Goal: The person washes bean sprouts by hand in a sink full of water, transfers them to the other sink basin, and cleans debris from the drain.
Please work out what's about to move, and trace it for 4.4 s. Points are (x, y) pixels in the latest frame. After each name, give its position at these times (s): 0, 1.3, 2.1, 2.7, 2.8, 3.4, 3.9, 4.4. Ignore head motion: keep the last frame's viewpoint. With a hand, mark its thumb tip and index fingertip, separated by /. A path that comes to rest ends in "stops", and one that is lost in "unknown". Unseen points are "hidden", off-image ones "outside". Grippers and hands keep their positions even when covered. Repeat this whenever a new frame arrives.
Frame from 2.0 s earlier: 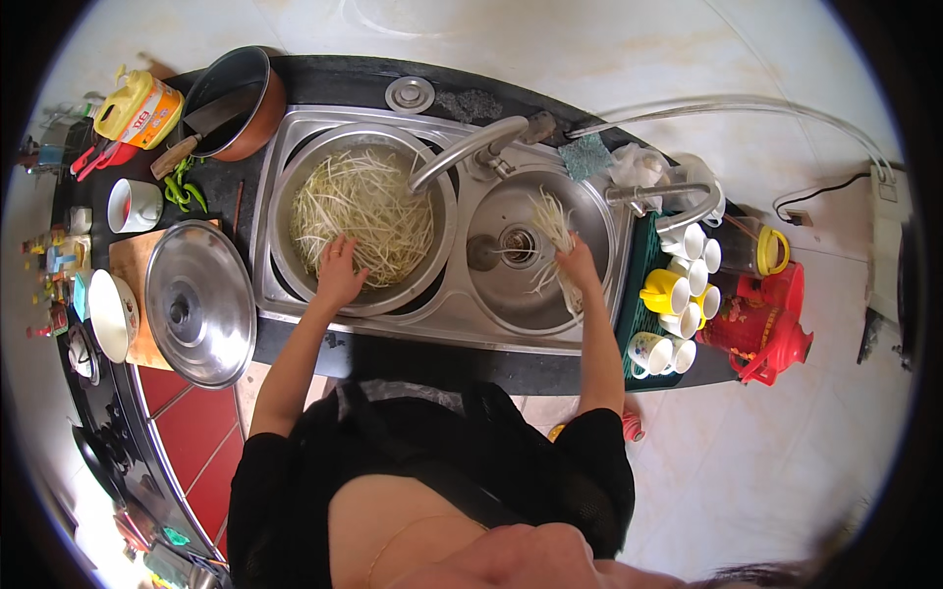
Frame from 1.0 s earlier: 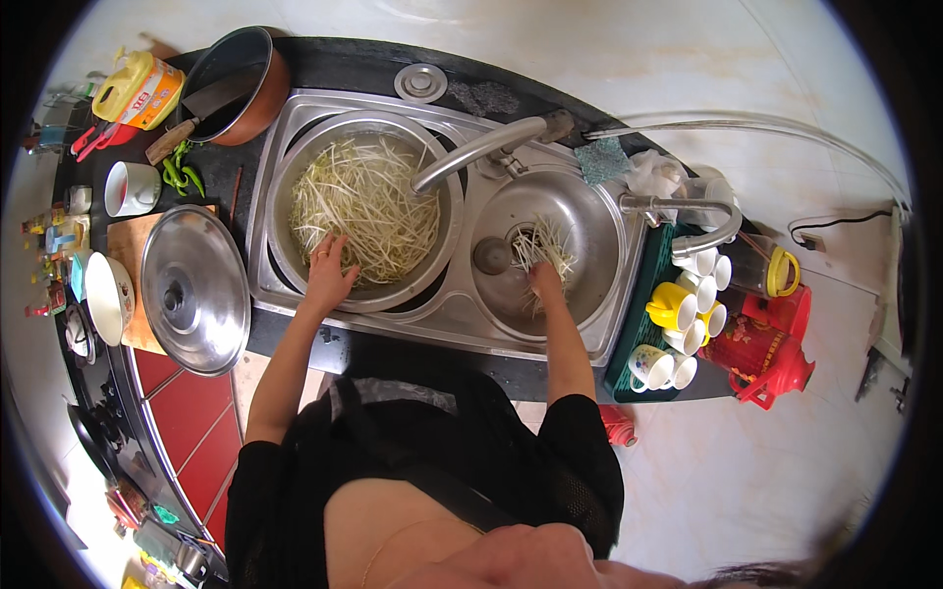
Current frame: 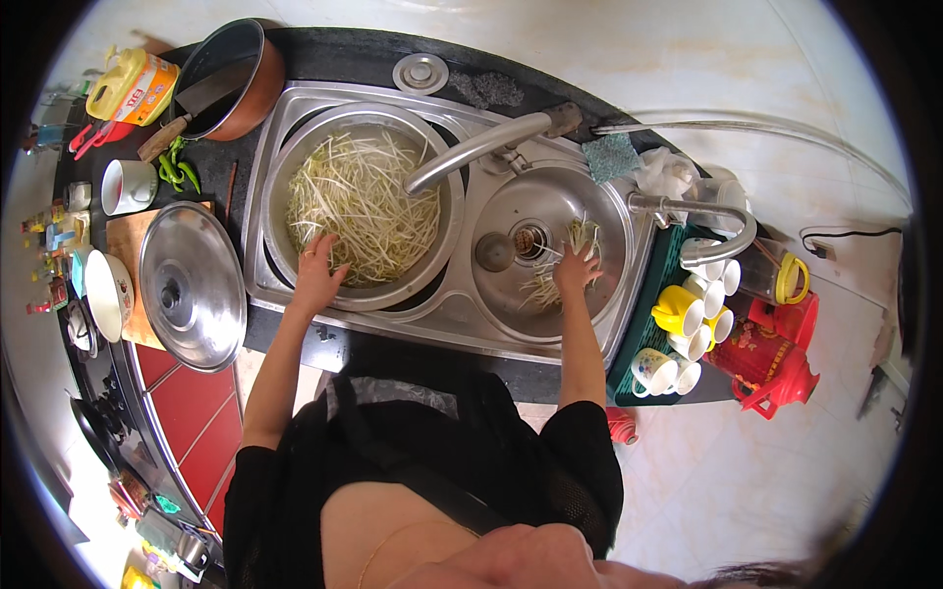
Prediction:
round metal sink stopper: (494, 252) (524, 241) (529, 239) (517, 250) stops
large bunch of bean sprouts: (364, 206) (364, 206) (364, 206) (359, 192) (348, 194) (356, 205) (359, 199) (348, 204)
left hand: (344, 268)/(333, 235) (338, 269)/(323, 235) (368, 244)/(363, 200) (357, 222)/(336, 197) (363, 226)/(349, 199) (350, 235)/(334, 206) (362, 255)/(346, 216) (347, 245)/(326, 208)
right hand: (565, 265)/(571, 245) (514, 253)/(526, 236) (516, 248)/(542, 233) (379, 219)/(403, 181) (357, 225)/(378, 188) (397, 201)/(394, 147) (409, 230)/(390, 207) (394, 237)/(376, 192)

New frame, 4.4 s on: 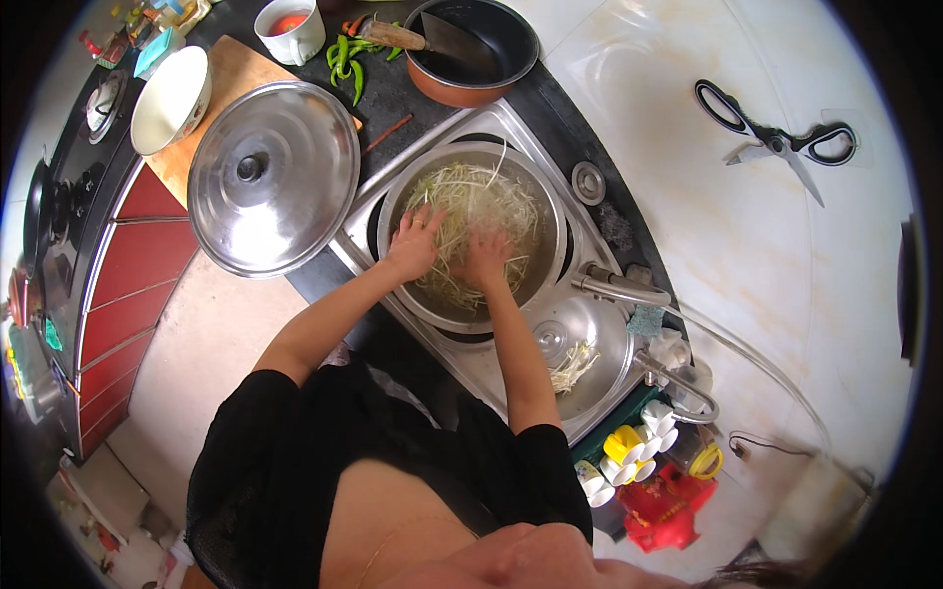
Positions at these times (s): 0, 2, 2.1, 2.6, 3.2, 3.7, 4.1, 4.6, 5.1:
large bunch of bean sprouts: (466, 225) (479, 233) (478, 232) (492, 233) (477, 240) (494, 234) (524, 210) (517, 217) (565, 294)
left hand: (434, 253)/(443, 212) (452, 258)/(456, 214) (454, 232)/(438, 192) (485, 233)/(490, 219) (456, 221)/(433, 198) (468, 211)/(482, 234) (465, 238)/(465, 221) (422, 278)/(425, 275) (423, 267)/(428, 262)
right hand: (462, 269)/(474, 226) (507, 249)/(524, 226) (501, 219)/(527, 209) (497, 243)/(515, 216) (502, 242)/(537, 233) (475, 258)/(517, 220) (503, 238)/(535, 204) (512, 239)/(543, 212) (558, 317)/(581, 282)

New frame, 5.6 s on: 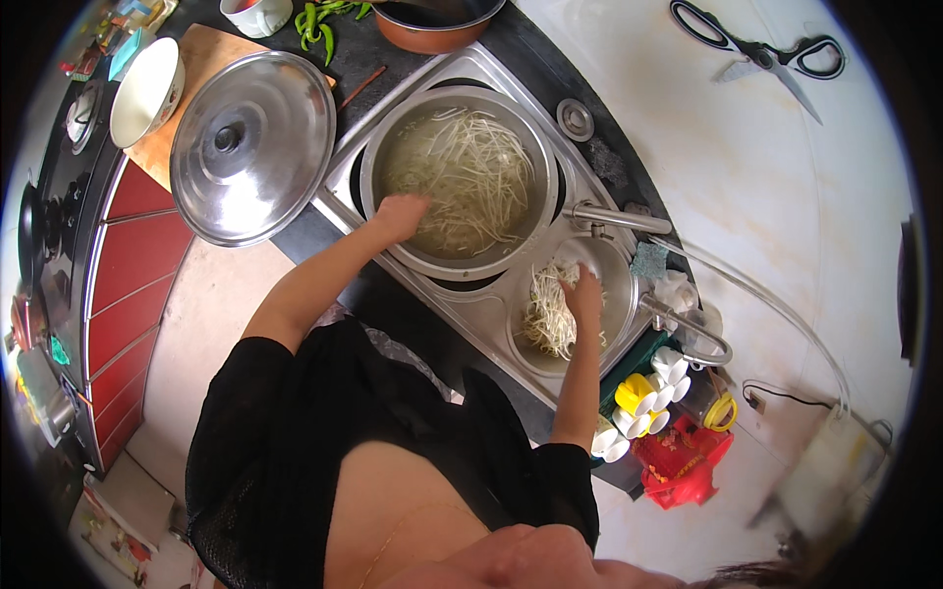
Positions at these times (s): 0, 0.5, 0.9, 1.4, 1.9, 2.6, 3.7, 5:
handful of bean sprouts: (471, 177) (470, 168) (472, 163) (462, 202) (448, 231) (458, 218) (470, 191) (460, 181)
left hand: (414, 219)/(423, 208) (427, 231)/(429, 225) (450, 160)/(462, 130) (448, 206)/(469, 169) (418, 231)/(443, 204) (444, 237)/(449, 216) (446, 218)/(459, 180) (421, 197)/(422, 168)
right hand: (556, 289)/(580, 262) (476, 216)/(484, 188) (494, 162)/(493, 127) (469, 214)/(474, 178) (473, 248)/(464, 208) (460, 235)/(469, 214) (471, 209)/(482, 191) (478, 218)/(493, 184)

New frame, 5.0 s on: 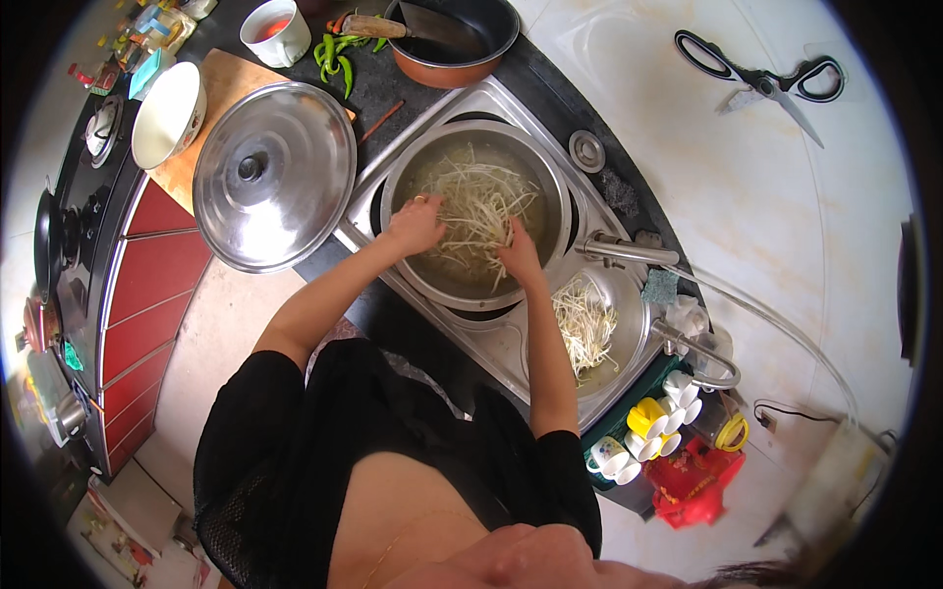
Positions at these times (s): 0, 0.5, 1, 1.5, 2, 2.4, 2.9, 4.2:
handful of bean sprouts: (476, 214) (478, 221) (462, 231) (456, 263) (471, 227) (466, 219) (485, 217) hidden
left hand: (439, 229)/(440, 200) (447, 251)/(465, 231) (453, 194)/(477, 177) (434, 269)/(456, 243) (459, 221)/(469, 202) (454, 179)/(464, 194) (465, 211)/(477, 231) (455, 227)/(484, 195)
right hand: (494, 249)/(508, 216) (481, 275)/(463, 251) (476, 222)/(476, 194) (466, 289)/(465, 258) (484, 253)/(482, 238) (487, 239)/(492, 219) (476, 237)/(492, 208) (525, 249)/(535, 224)

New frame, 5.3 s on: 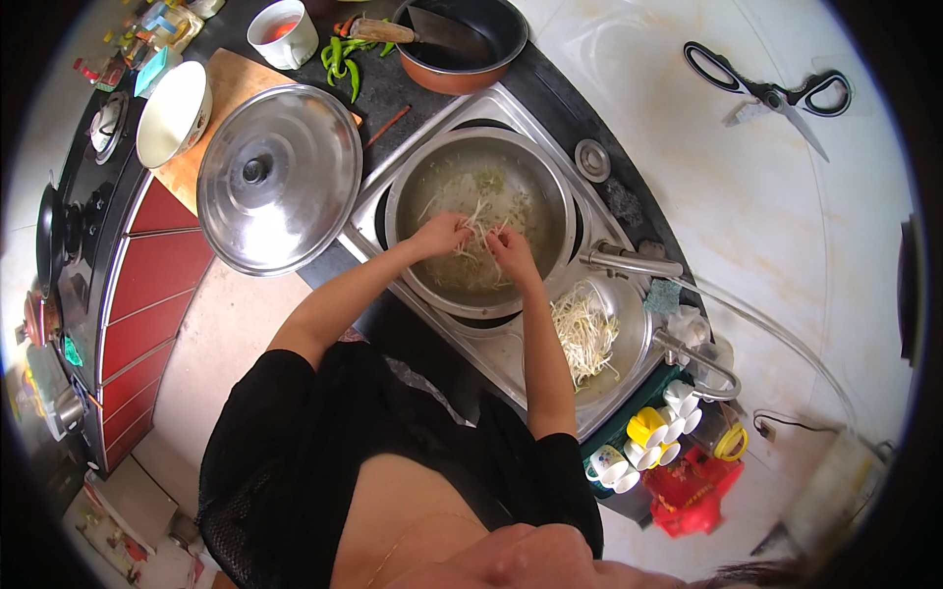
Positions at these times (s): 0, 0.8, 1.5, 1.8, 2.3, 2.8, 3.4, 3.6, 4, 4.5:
few loose bean sprouts: (479, 231) (469, 234) (480, 221) (476, 230) (470, 245) (479, 272) (478, 244) (481, 245) (484, 239) (566, 277)
left hand: (467, 234)/(469, 236) (417, 223)/(424, 213) (441, 223)/(456, 193) (439, 234)/(454, 222) (447, 241)/(450, 239) (456, 268)/(469, 259) (466, 249)/(482, 235) (471, 261)/(494, 237) (464, 242)/(473, 214) (436, 247)/(446, 225)
right hand: (487, 242)/(490, 236) (505, 256)/(509, 246) (498, 235)/(504, 228) (499, 242)/(499, 237) (482, 256)/(481, 241) (495, 283)/(495, 270) (472, 249)/(479, 230) (479, 246)/(473, 230) (485, 233)/(472, 221) (562, 272)/(565, 264)

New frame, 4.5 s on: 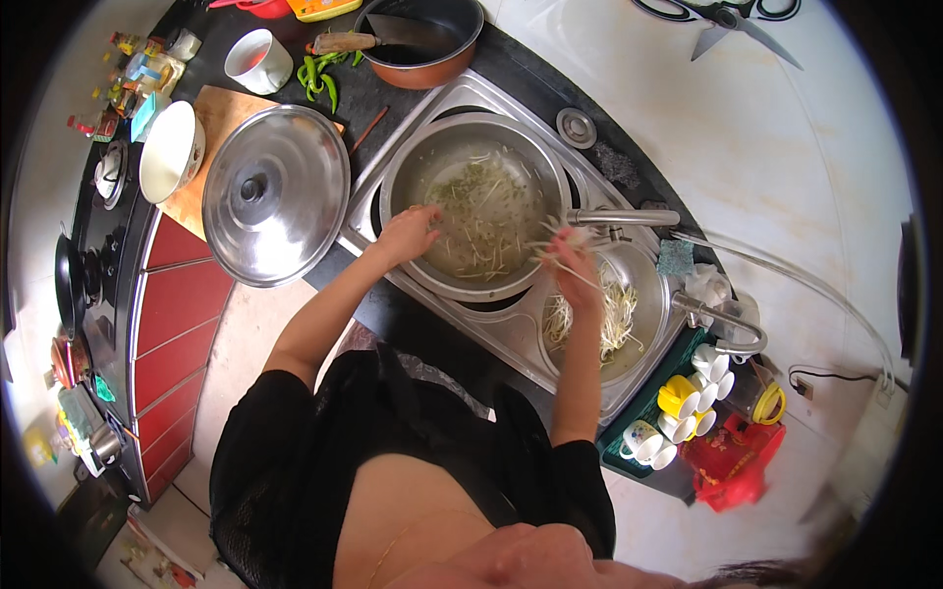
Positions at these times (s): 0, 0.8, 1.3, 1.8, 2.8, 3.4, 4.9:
few bean sprout strands: hidden hidden (502, 205) (493, 225) (471, 218) (573, 280) hidden
left hand: (433, 237)/(440, 214) (469, 256)/(478, 252) (456, 215)/(462, 211) (480, 189)/(481, 180) (470, 217)/(475, 218) (451, 230)/(454, 224) (462, 267)/(472, 260)
right hand: (562, 243)/(564, 235) (500, 259)/(496, 251) (516, 213)/(522, 208) (506, 230)/(507, 230) (491, 216)/(483, 212) (581, 265)/(571, 262) (504, 266)/(503, 264)

